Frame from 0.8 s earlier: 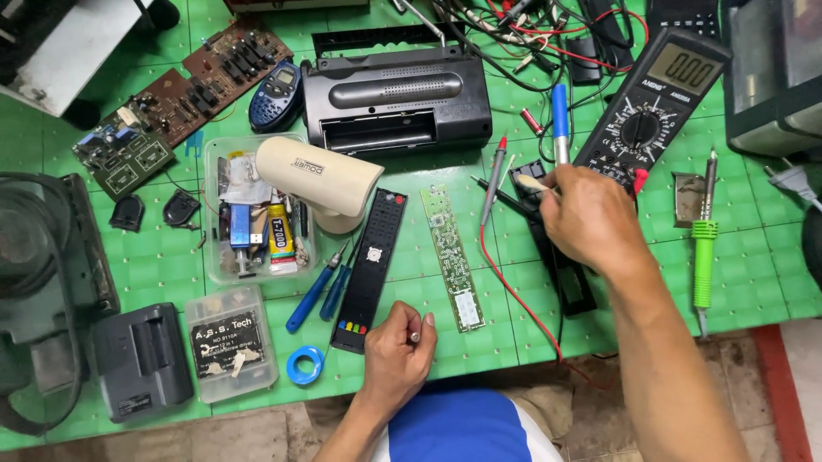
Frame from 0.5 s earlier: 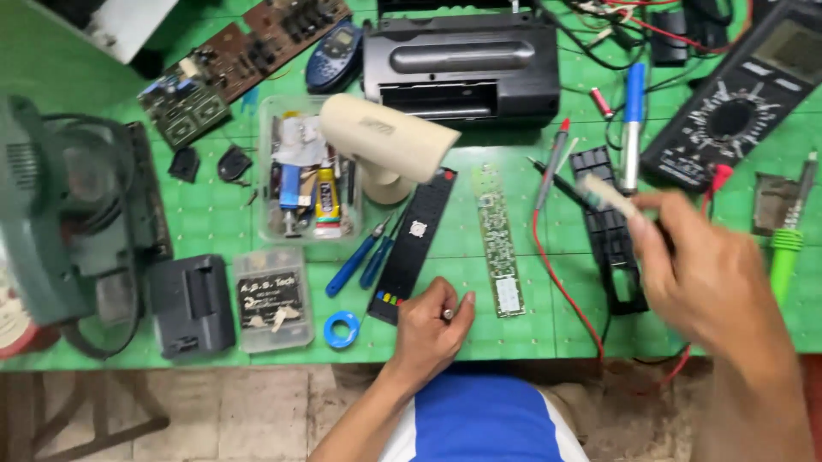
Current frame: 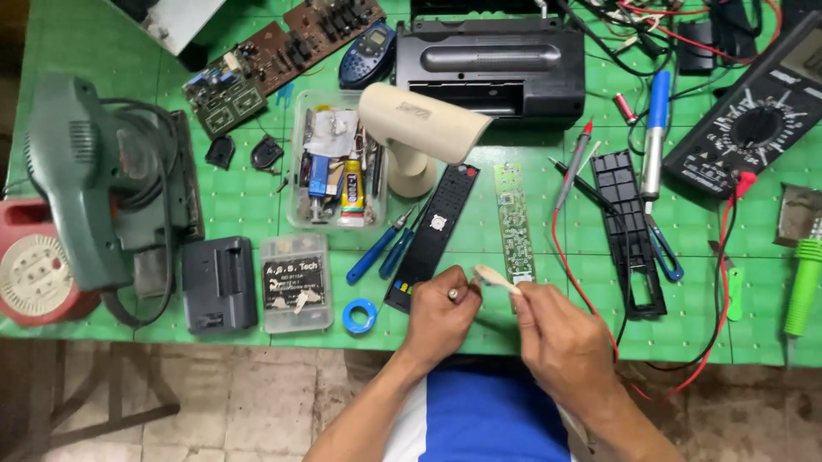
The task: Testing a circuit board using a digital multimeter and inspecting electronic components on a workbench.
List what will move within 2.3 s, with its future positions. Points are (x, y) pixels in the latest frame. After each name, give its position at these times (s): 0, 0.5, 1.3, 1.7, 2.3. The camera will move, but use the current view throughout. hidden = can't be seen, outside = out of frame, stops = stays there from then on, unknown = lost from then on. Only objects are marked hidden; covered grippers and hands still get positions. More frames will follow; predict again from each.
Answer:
cream toothbrush: (500, 280) (472, 291) (479, 296) (495, 281) (488, 278)

